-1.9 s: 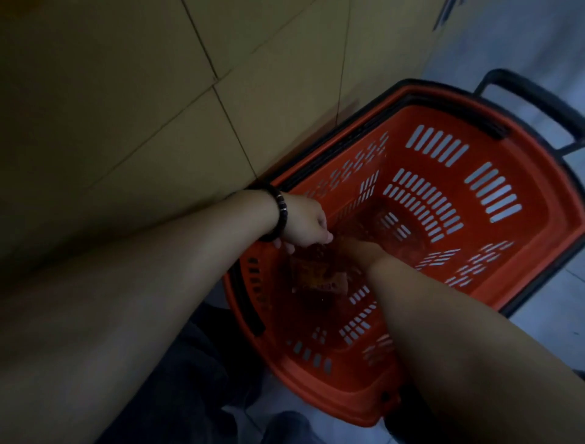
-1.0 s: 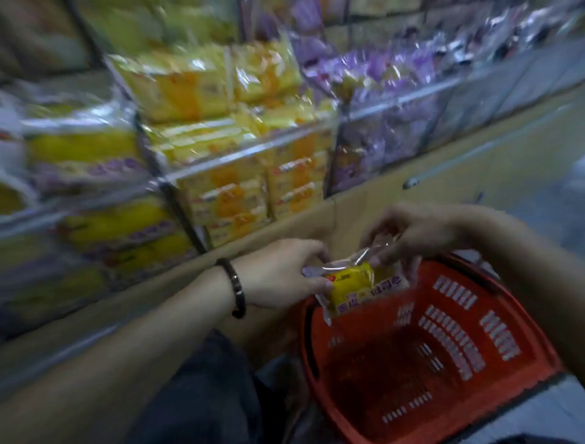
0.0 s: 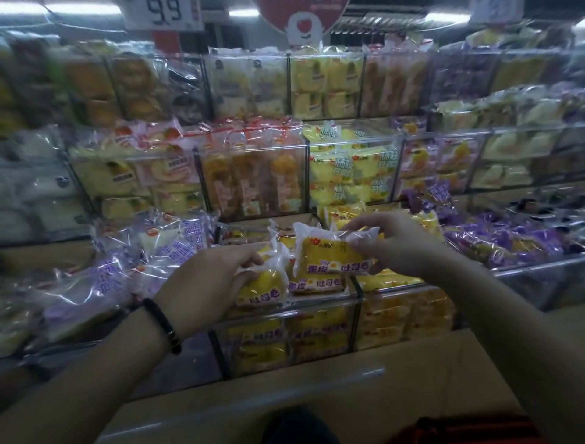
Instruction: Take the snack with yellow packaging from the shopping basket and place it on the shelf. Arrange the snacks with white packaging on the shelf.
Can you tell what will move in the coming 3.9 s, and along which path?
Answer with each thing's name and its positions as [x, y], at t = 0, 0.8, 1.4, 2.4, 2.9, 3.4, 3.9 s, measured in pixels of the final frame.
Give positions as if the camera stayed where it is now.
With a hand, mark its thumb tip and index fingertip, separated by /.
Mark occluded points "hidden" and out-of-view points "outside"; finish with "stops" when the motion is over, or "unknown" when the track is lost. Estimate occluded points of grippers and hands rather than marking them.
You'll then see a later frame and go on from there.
yellow toast roll packet: [334, 252] [313, 277] [322, 283] [327, 286] [324, 297] stops
white snack packet with purple lettering: [172, 238] [172, 238] [172, 238] [172, 238] [187, 235] [175, 243] [178, 239]
left hand: [256, 272]/[260, 263] [264, 290]/[267, 273] [257, 288]/[262, 269] [261, 287]/[261, 262] [180, 244]/[182, 238] [133, 237]/[135, 220] [129, 236]/[141, 223]
right hand: [350, 239]/[342, 234] [288, 284]/[284, 256] [295, 280]/[291, 264] [275, 260]/[279, 251] [197, 222]/[199, 222] [154, 235]/[157, 215] [163, 229]/[160, 217]

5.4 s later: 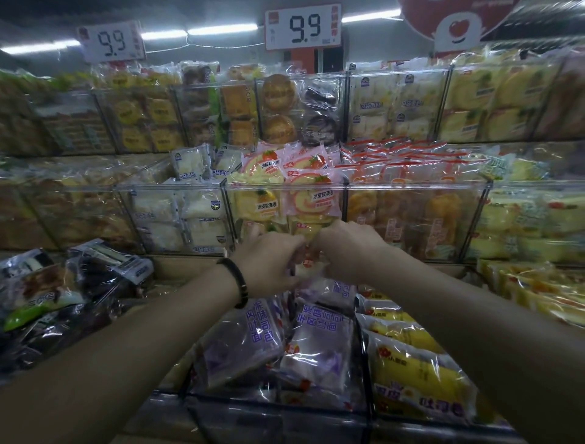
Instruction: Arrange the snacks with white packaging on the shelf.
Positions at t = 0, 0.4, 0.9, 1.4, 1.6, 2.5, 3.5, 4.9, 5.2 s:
white snack packet with purple lettering: [318, 346] [318, 346] [315, 352] [320, 296] [322, 291] [323, 302] hidden [338, 313] [338, 313]
white snack packet with purple lettering: hidden hidden hidden hidden hidden hidden [241, 285] [254, 280] [258, 277]
left hand: [316, 274]/[300, 260] [312, 278]/[302, 270] [285, 328]/[278, 321] [305, 318]/[292, 309] [296, 296]/[293, 294] [305, 309]/[312, 271] [209, 314]/[219, 296] [234, 300]/[227, 277] [237, 295]/[232, 269]
right hand: [324, 264]/[313, 251] [321, 278]/[321, 259] [318, 378]/[290, 324] [306, 311]/[332, 281] [334, 310]/[335, 274] [339, 310]/[331, 280] [261, 295]/[257, 279] [288, 278]/[285, 258] [296, 282]/[300, 264]

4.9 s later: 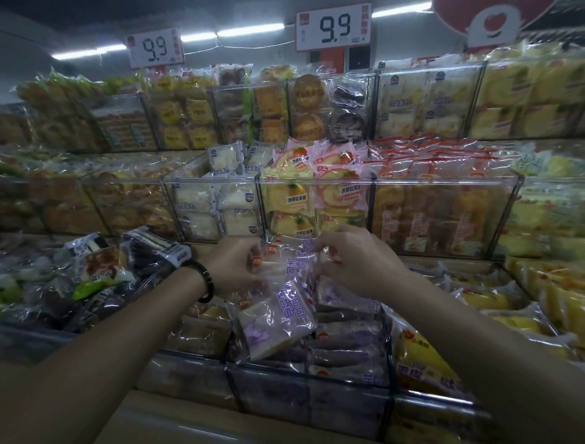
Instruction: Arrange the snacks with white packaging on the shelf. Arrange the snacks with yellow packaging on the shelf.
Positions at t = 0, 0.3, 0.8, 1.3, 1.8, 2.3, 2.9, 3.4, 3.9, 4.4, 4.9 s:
white snack packet with purple lettering: [274, 320] [274, 320] [274, 320] [276, 323] [281, 296] [279, 298] [283, 295] stops
left hand: [267, 283]/[261, 262] [270, 279]/[265, 255] [273, 280]/[271, 240] [266, 326]/[246, 316] [255, 290]/[269, 268] [257, 306]/[265, 275] [327, 272]/[320, 259] [428, 249]/[423, 245] [426, 265]/[429, 260] [417, 260]/[414, 249] [423, 255]/[431, 256]
right hand: [317, 265]/[314, 246] [324, 269]/[328, 253] [315, 263]/[320, 247] [284, 320]/[283, 282] [295, 301]/[303, 273] [310, 297]/[298, 272] [371, 267]/[373, 267] [485, 245]/[481, 246] [465, 270]/[457, 267] [464, 270]/[454, 263] [462, 269]/[460, 262]

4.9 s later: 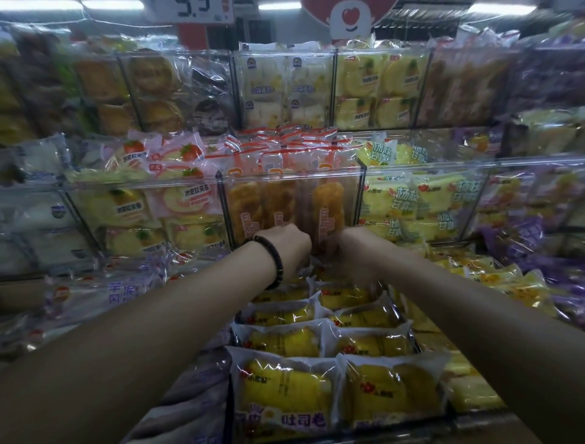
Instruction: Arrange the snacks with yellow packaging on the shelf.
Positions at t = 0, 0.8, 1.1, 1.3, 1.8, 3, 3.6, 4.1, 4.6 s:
left hand: [288, 257]/[297, 256] [291, 281]/[296, 280] [288, 282]/[296, 277] [316, 285]/[305, 279] [304, 283]/[303, 281] [314, 283]/[308, 275] [322, 306]/[329, 292] [309, 308]/[315, 306] [307, 312]/[304, 306]
right hand: [327, 265]/[327, 258] [327, 291]/[328, 275] [329, 278]/[323, 270] [331, 300]/[331, 282] [335, 302]/[336, 280] [350, 283]/[342, 277] [370, 310]/[343, 296] [356, 317]/[334, 308] [348, 319]/[335, 286]

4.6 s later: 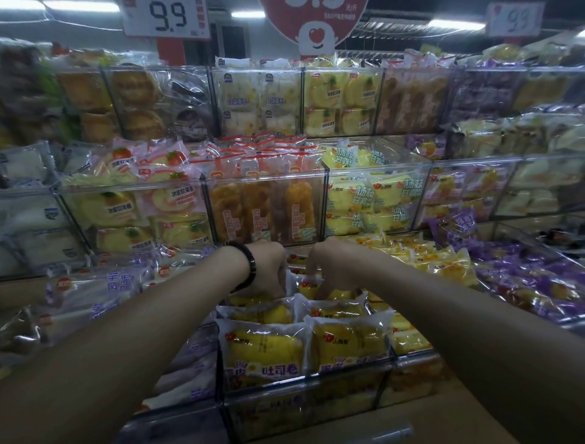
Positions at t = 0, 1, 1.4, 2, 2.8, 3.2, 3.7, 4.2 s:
left hand: [283, 292]/[280, 287] [295, 283]/[289, 265] [276, 318]/[278, 302] [257, 308]/[267, 304] [310, 303]/[300, 289] [301, 304]/[284, 307] [303, 305]/[293, 301] [301, 310]/[291, 299]
right hand: [318, 297]/[307, 271] [324, 290]/[308, 273] [337, 311]/[319, 291] [317, 309]/[310, 290] [314, 307]/[305, 291] [345, 309]/[324, 301] [341, 302]/[327, 297] [338, 308]/[328, 286]

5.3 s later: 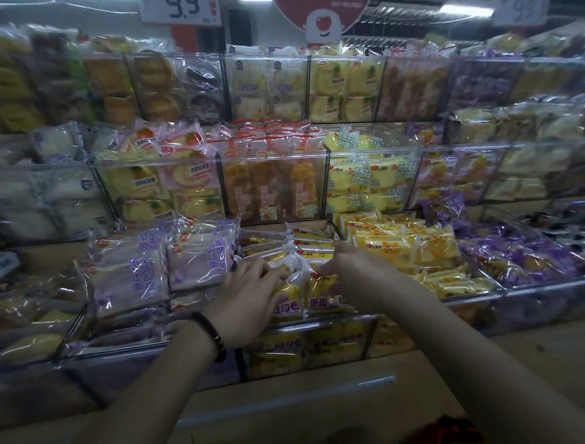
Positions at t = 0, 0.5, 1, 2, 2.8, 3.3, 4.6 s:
left hand: [287, 288]/[290, 267] [291, 288]/[289, 261] [335, 250]/[332, 247] [378, 209]/[375, 209] [370, 213]/[379, 212] [383, 222]/[382, 220] [375, 221]/[379, 215]
right hand: [329, 288]/[313, 261] [334, 285]/[329, 256] [422, 227]/[416, 225] [393, 213]/[387, 211] [399, 215]/[392, 212] [411, 220]/[396, 221] [399, 221]/[396, 215]

